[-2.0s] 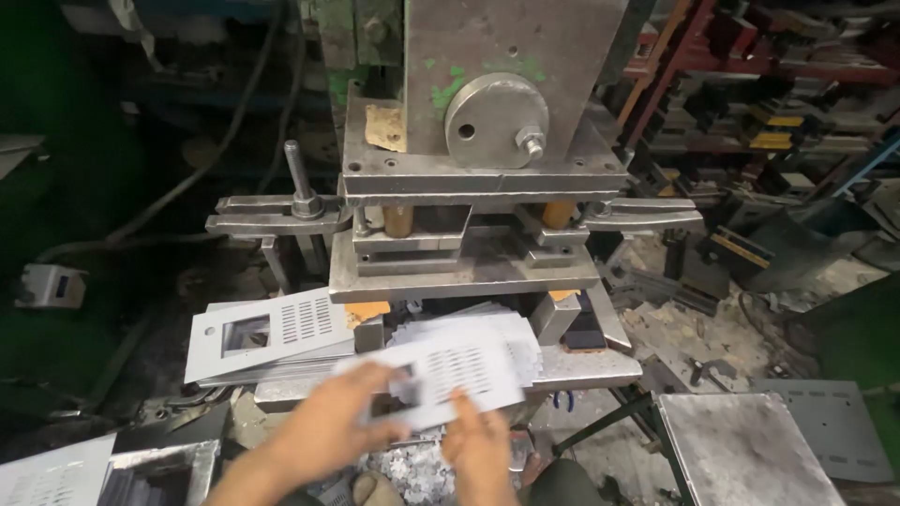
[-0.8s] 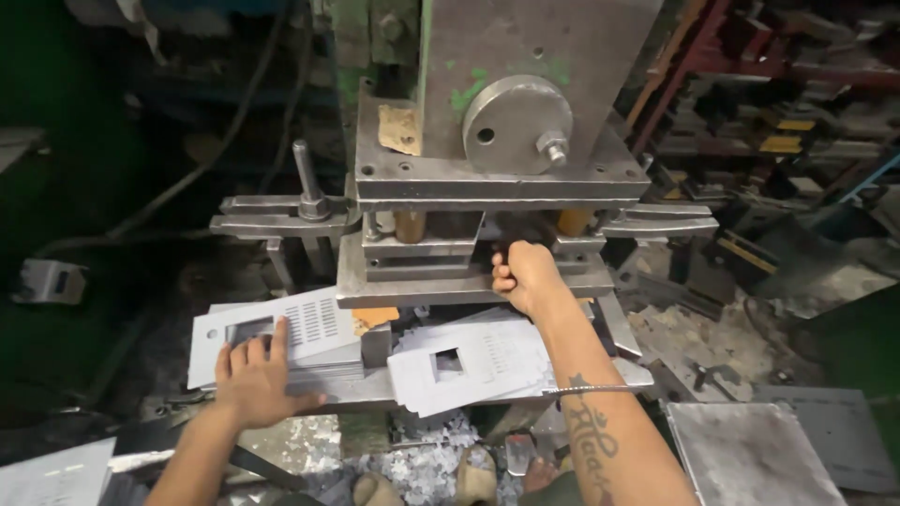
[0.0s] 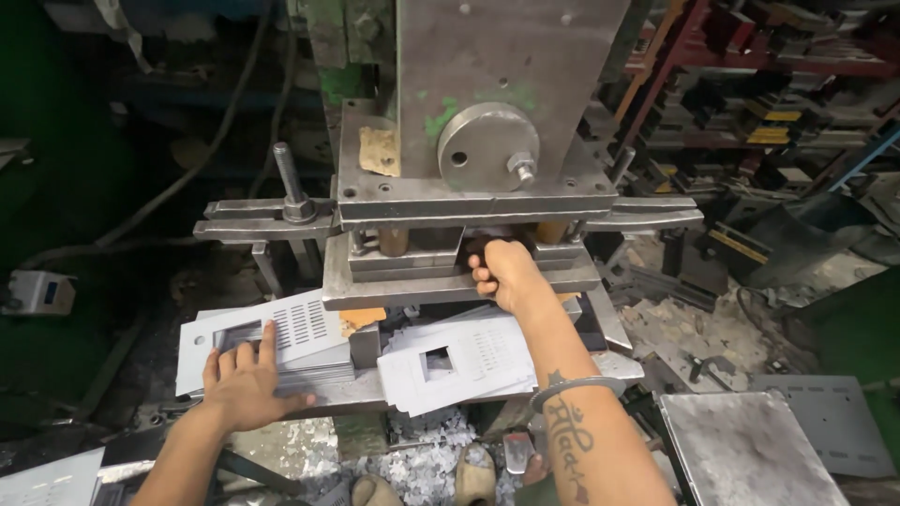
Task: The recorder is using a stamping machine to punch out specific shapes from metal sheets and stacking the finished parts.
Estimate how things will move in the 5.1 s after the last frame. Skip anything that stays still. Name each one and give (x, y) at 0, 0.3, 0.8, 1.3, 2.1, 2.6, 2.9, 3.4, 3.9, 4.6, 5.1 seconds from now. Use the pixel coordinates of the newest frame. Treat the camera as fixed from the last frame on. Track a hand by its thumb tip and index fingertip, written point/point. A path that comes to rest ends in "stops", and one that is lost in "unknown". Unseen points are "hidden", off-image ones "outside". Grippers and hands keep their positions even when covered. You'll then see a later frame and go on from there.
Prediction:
gray slotted metal sheet: (478, 243) (475, 242) (458, 363) stops
gray slotted metal sheet: (264, 335) (264, 335) (262, 339) (266, 329) (465, 305) (475, 242) (477, 239) (473, 238) (470, 234) (472, 237) (471, 242)
left hand: (313, 402)/(262, 325) (302, 399)/(265, 328) (228, 377)/(243, 341) (247, 369)/(242, 349) (313, 372)/(288, 330) (315, 399)/(262, 326) stops
right hand: (488, 257)/(477, 250) (488, 245)/(480, 244) (485, 396)/(473, 412) (473, 438)/(462, 452) (499, 324)/(490, 323) (474, 253)/(461, 263) (494, 249)/(487, 252) (483, 252)/(477, 256) stops

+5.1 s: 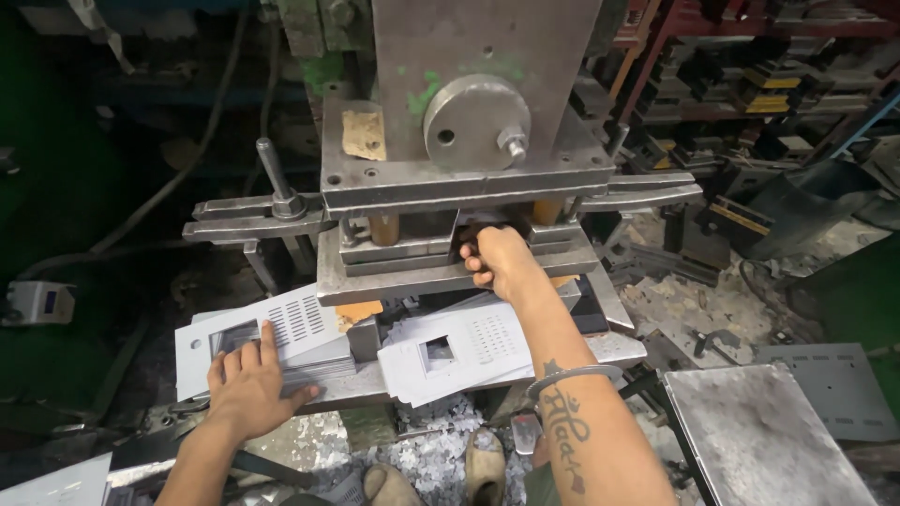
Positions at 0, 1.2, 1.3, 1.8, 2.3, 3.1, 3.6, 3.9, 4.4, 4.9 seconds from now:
gray slotted metal sheet: (467, 229) (461, 353) stops
gray slotted metal sheet: (260, 330) (262, 334) (265, 334) (310, 461) (469, 283) (469, 226) (477, 224) (474, 222) (472, 233) (471, 289)
left hand: (316, 393)/(259, 325) (249, 386)/(240, 357) (250, 379)/(242, 356) outside (315, 362)/(277, 323) (326, 403)/(261, 331) (330, 404)/(263, 330) (329, 403)/(262, 331) (330, 404)/(263, 332) (310, 392)/(258, 339)
right hand: (476, 239)/(468, 242) (463, 430)/(451, 452) (460, 443)/(448, 464) (383, 501)/(373, 501) (493, 276)/(484, 278) (474, 238)/(464, 245) (486, 240)/(482, 234) (484, 242)/(479, 235) (486, 242)/(479, 234) (512, 317)/(503, 330)

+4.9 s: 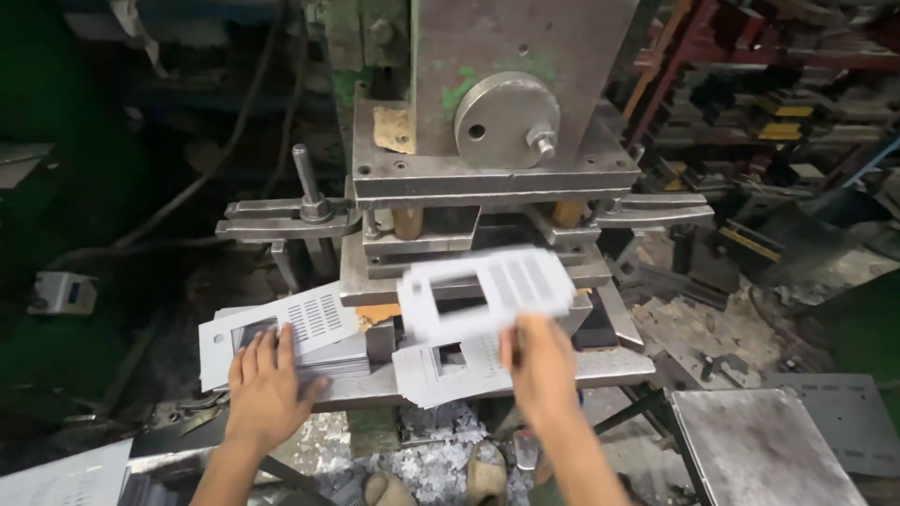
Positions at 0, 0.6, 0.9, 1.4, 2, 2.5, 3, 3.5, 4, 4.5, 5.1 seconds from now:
gray slotted metal sheet: (485, 291) (478, 355) (478, 355) (478, 355) (478, 355) (478, 355) (478, 355) (478, 355) (478, 355) (478, 355) hidden
gray slotted metal sheet: (278, 332) (280, 326) (265, 335) (274, 338) (380, 457) (487, 248) (490, 233) (492, 233) (489, 236) (492, 239) (478, 359)
gray slotted metal sheet: hidden hidden hidden hidden (271, 347) (271, 347) (271, 347) (271, 347) (271, 347) (271, 347) (262, 382)
left hand: (324, 387)/(277, 333) (211, 377)/(227, 337) (254, 386)/(258, 364) (254, 383)/(254, 349) outside/(357, 484) (335, 377)/(294, 322) (345, 409)/(290, 327) (345, 413)/(293, 332) (338, 405)/(291, 330) (334, 401)/(291, 331) (256, 411)/(291, 370)
right hand: (523, 320)/(513, 333) (486, 416)/(479, 435) (468, 439)/(459, 457) (464, 457)/(458, 476) (411, 459)/(420, 420) (515, 279)/(507, 276) (494, 249)/(484, 255) (498, 249)/(495, 244) (498, 253)/(494, 243) (504, 246)/(497, 242) (475, 421)/(466, 433)

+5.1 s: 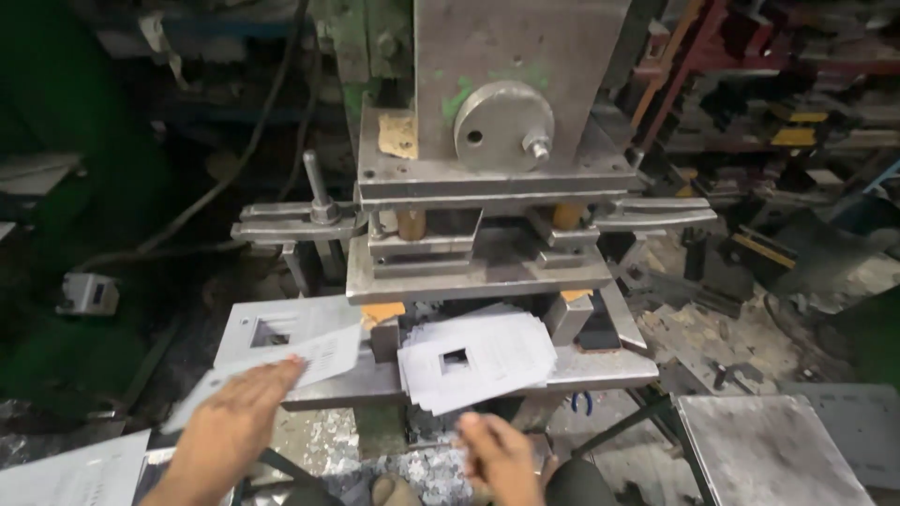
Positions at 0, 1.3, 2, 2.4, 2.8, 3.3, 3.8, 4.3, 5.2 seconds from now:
gray slotted metal sheet: (267, 374) (367, 402) (462, 397) (496, 268) (482, 258) (485, 236) (483, 233) (483, 239) (473, 353)
gray slotted metal sheet: (292, 323) (292, 323) (292, 323) (256, 324) (266, 331) (269, 337) (269, 337) (269, 337) (275, 377)
left hand: (261, 402)/(295, 363) (331, 432)/(345, 413) (391, 418)/(403, 381) (271, 331)/(277, 308) (283, 352)/(297, 316) (261, 384)/(302, 325) (264, 381)/(305, 324) (259, 377)/(303, 321) (256, 398)/(299, 351)
right hand: (474, 417)/(466, 430) (410, 438)/(400, 400) (510, 390)/(486, 370) (532, 266)/(513, 253) (487, 276)/(477, 276) (507, 249)/(498, 242) (489, 250)/(483, 250) (493, 252)/(486, 246) (458, 425)/(459, 444)

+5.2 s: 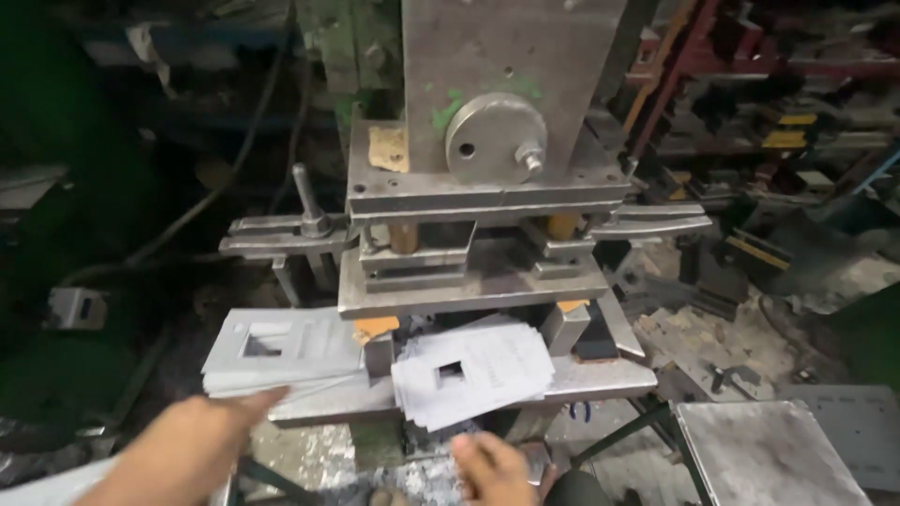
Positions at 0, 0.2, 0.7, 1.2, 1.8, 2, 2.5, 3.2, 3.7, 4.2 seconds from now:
gray slotted metal sheet: (274, 396) (379, 422) (486, 270) (481, 245) (484, 242) (483, 242) (483, 250) (470, 369) stops
gray slotted metal sheet: (287, 342) (287, 342) (287, 342) (287, 342) (287, 342) (287, 342) (287, 342) (287, 343) (350, 451) (472, 274)
left hand: (255, 418)/(298, 368) (391, 465)/(398, 416) (319, 389)/(287, 327) (332, 436)/(287, 336) (336, 431)/(286, 336) (336, 429)/(287, 338) (339, 428)/(287, 337) (277, 378)/(289, 334) outside/(311, 502) (365, 377)/(348, 312)
right hand: (459, 442)/(460, 460) (417, 438)/(404, 420) (532, 286)/(524, 293) (486, 260)/(475, 269) (487, 260)/(483, 260) (488, 261)/(482, 259) (492, 261)/(483, 258) (506, 404)/(495, 425) (407, 501)/(385, 477) (502, 288)/(497, 291)

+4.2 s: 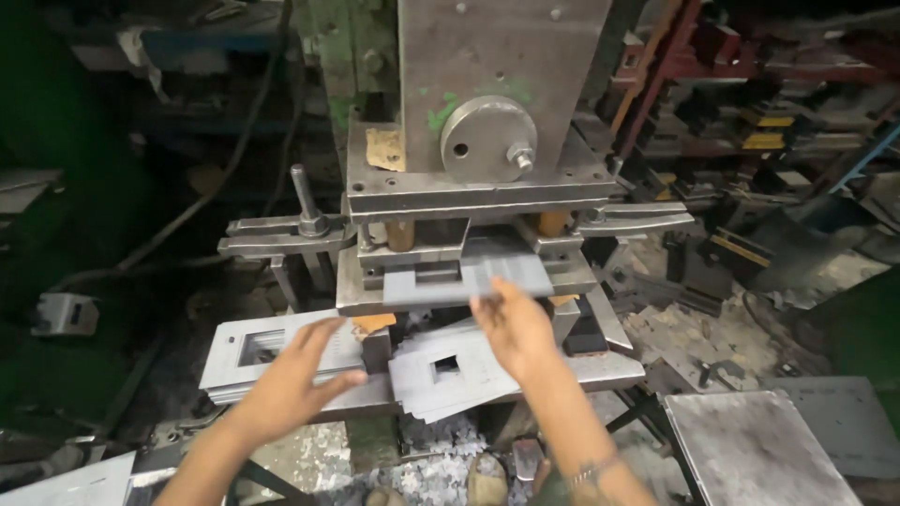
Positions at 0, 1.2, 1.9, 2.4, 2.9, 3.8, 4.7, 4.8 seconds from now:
gray slotted metal sheet: (467, 275) (478, 248) (474, 253) (473, 371) stops
gray slotted metal sheet: (281, 347) (281, 347) (281, 347) (284, 351) (397, 447) (488, 252) (481, 248) (483, 247)
left hand: (364, 379)/(345, 315) (330, 414)/(276, 343) (318, 400)/(276, 343) (257, 391)/(274, 353) outside/(386, 459) (327, 430)/(287, 342) (338, 430)/(287, 341) (338, 431)/(287, 341)
right hand: (496, 288)/(491, 292) (484, 257)/(481, 259) (490, 264)/(483, 270) (501, 431)/(491, 450) (421, 464)/(431, 428) (508, 281)/(502, 279) (487, 266)/(480, 263) (485, 261)/(479, 261)

